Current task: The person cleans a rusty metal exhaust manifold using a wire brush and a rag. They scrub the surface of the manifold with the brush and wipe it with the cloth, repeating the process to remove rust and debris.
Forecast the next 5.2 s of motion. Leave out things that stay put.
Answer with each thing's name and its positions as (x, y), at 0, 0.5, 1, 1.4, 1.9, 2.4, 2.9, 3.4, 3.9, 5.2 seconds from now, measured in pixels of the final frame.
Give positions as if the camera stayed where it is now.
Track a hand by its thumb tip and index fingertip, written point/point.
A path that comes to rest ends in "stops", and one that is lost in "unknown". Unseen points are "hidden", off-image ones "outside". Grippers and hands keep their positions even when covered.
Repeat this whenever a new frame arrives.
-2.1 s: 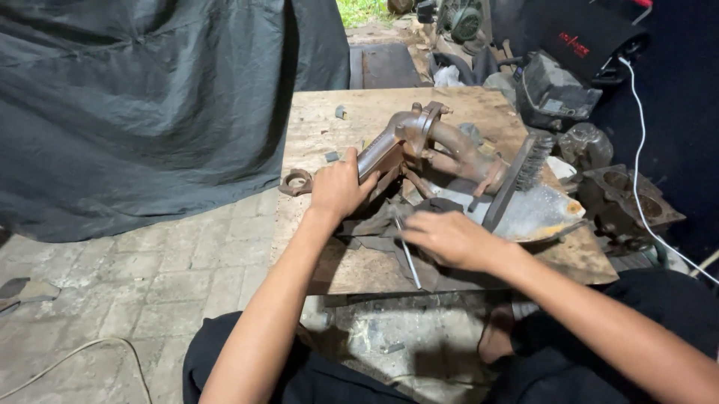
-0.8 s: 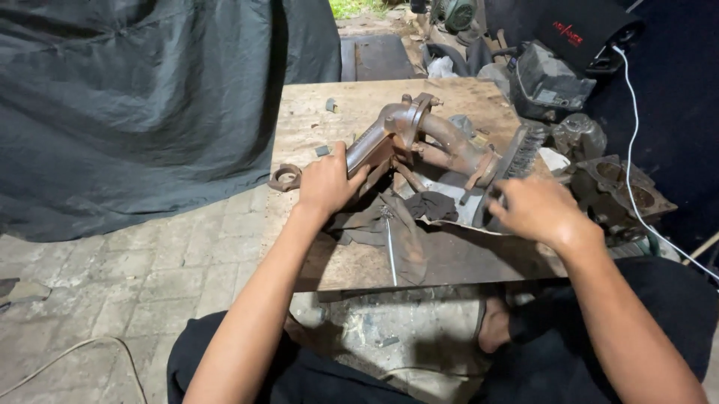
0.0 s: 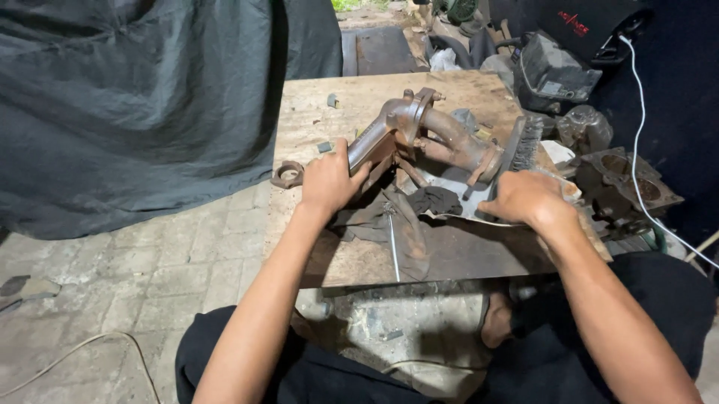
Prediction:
wire brush: (512, 160) (547, 138) (425, 151) (395, 151) (401, 153) (396, 152) (400, 142) (385, 119) (447, 172) (404, 113)
rusty exhaust manifold: (404, 127) (404, 124) (405, 121) (406, 126) (405, 122) (405, 123) (407, 125) (405, 120) (405, 124) (392, 120)
right hand: (481, 208)/(511, 203) (565, 148)/(566, 151) (474, 172)/(452, 147) (403, 195)/(386, 152) (409, 205)/(399, 151) (405, 202)/(393, 148) (407, 189)/(394, 134) (389, 167)/(381, 110) (448, 220)/(455, 158) (418, 100)/(422, 88)

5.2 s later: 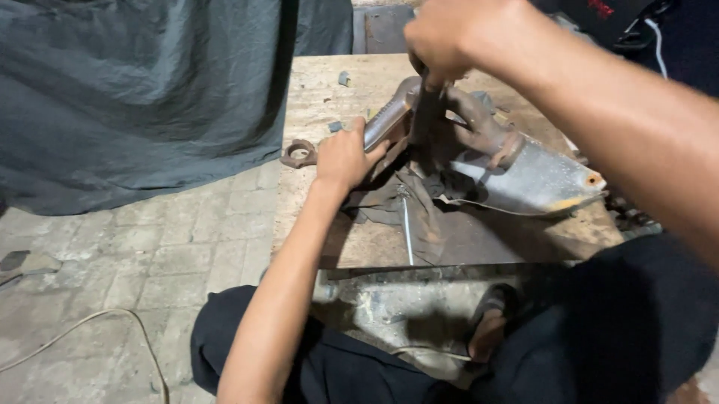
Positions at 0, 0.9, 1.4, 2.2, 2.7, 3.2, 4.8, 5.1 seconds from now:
wire brush: (428, 99) (418, 121) (421, 81) (425, 125) (416, 117) (415, 129) hidden (419, 146)
rusty exhaust manifold: (411, 105) (409, 110) (426, 105) (413, 111) (408, 112) (403, 115) (422, 100) (393, 123)
right hand: (444, 85)/(450, 73) (427, 113)/(422, 84) (437, 110)/(437, 80) (429, 99)/(430, 82) (429, 99)/(424, 72) (419, 119)/(416, 90) unknown

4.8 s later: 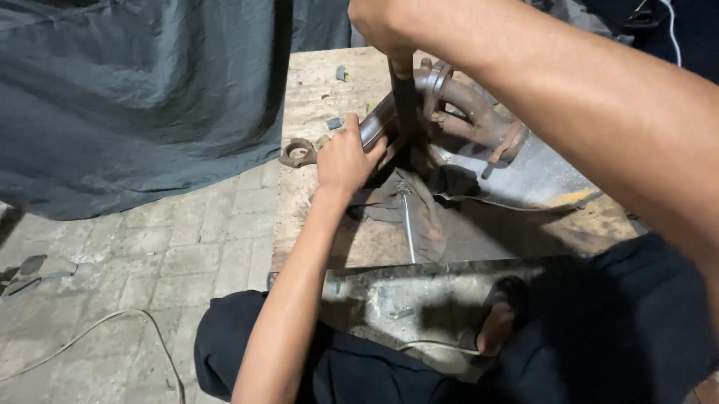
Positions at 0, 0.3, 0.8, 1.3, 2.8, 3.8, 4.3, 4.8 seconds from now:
wire brush: hidden (422, 142) (422, 147) (416, 126) (459, 120) (608, 81) (531, 121) (487, 153)
rusty exhaust manifold: (422, 95) (393, 120) (391, 127) (401, 113) (419, 103) (421, 102) (419, 111) (423, 110)
left hand: (384, 141)/(356, 129) (382, 141)/(352, 127) (382, 142)/(353, 128) (385, 142)/(357, 128) (378, 143)/(349, 134) (346, 150)/(346, 124) (331, 181)/(336, 160) (315, 205)/(324, 172)

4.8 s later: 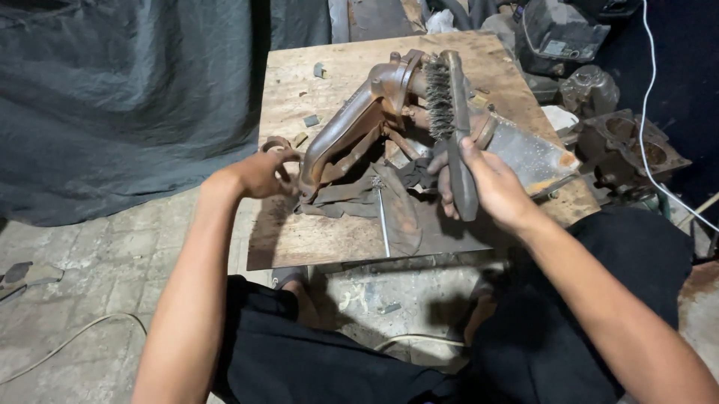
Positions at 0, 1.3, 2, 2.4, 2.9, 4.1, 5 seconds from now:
wire brush: (455, 132) (317, 166) (322, 171) (328, 152) (323, 178) (320, 171) (426, 94)
rusty exhaust manifold: (391, 92) (388, 80) (389, 84) (385, 77) (386, 93) (386, 88) (383, 86)
left hand: (293, 193)/(302, 161) (295, 113)/(309, 140) (304, 133)/(310, 146) (268, 103)/(305, 124) (278, 104)/(307, 130) (286, 106)/(312, 124) (299, 123)/(315, 133)
right hand: (467, 136)/(435, 167) (334, 158)/(348, 129) (324, 154)/(321, 129) (316, 141)/(320, 117) (336, 169)/(339, 144) (341, 166)/(352, 139) (459, 91)/(464, 82)

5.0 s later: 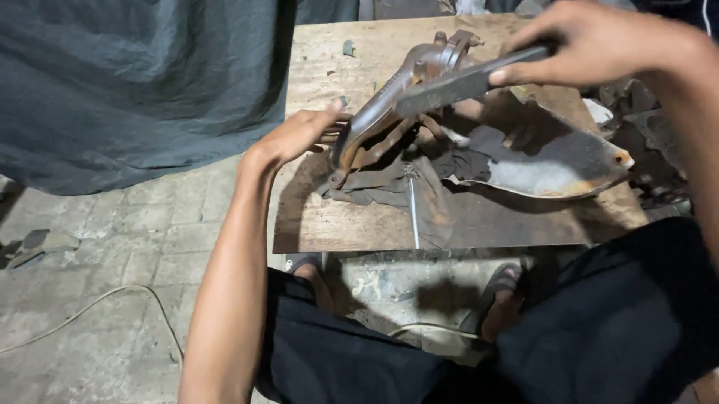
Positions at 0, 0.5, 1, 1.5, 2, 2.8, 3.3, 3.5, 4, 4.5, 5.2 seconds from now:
wire brush: (472, 83) (568, 55) (600, 51) (615, 49) (616, 58) (634, 54) (634, 55) (632, 54) (621, 55) (616, 57) (616, 61)
dark gray rag: (406, 185) (406, 185) (406, 185) (425, 185) (437, 190) (447, 182) (414, 182) (406, 188) (408, 190) (396, 187) (394, 187)
thin silver metal rod: (413, 211) (413, 211) (413, 211) (413, 211) (413, 211) (413, 211) (416, 230) (418, 238) (419, 238) (365, 233) (367, 226)
left hand: (337, 108)/(348, 119) (335, 167)/(352, 117) (352, 123)/(345, 115) (396, 183)/(395, 172) (427, 193)/(417, 178) (432, 174)/(439, 162) (365, 181)/(357, 170) (334, 175)/(323, 172) (384, 216)/(349, 223) (333, 174)/(322, 151) (328, 175)/(332, 128)
right hand: (509, 82)/(514, 72) (593, 80)/(557, 97) (624, 67)/(588, 82) (638, 69)/(603, 78) (635, 75)/(584, 87) (652, 73)/(600, 91) (649, 75)/(597, 92) (646, 74)/(598, 92) (637, 76)/(603, 89) (635, 77)/(591, 95) (637, 79)/(586, 96)

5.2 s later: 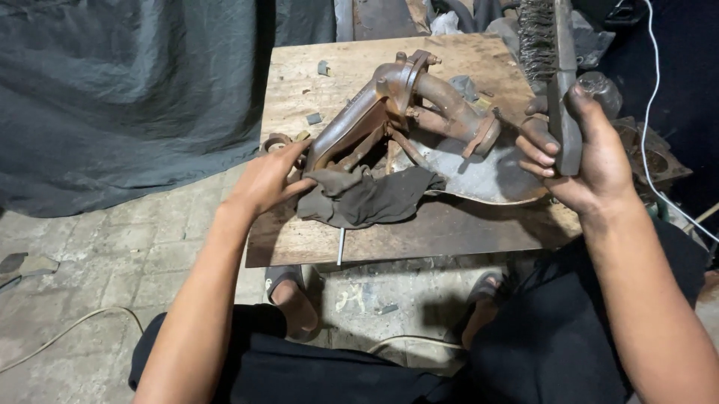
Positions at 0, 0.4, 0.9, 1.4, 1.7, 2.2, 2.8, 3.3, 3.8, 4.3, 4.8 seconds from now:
wire brush: (561, 73) (561, 68) (547, 88) (552, 99) (570, 92) (459, 119) (434, 90) (431, 85) (435, 66) (441, 67) (433, 65)
dark gray rag: (367, 196) (371, 192) (377, 190) (384, 199) stops
left hand: (303, 186)/(305, 139) (315, 168)/(315, 125) (346, 139)/(318, 119) (363, 126)/(336, 103) (362, 133)/(339, 111) (377, 162)/(340, 111) (374, 160)/(338, 111) (373, 159)/(338, 109) (367, 154)/(336, 114) stops
right hand: (580, 90)/(537, 106) (580, 85)/(536, 104) (565, 98)/(533, 117) (564, 102)/(519, 99) (572, 99)/(573, 96) (451, 147)/(481, 96) (429, 121)/(446, 65) (405, 121)/(440, 73) (418, 86)/(452, 53) (412, 94)/(447, 59) (419, 89)/(457, 48)

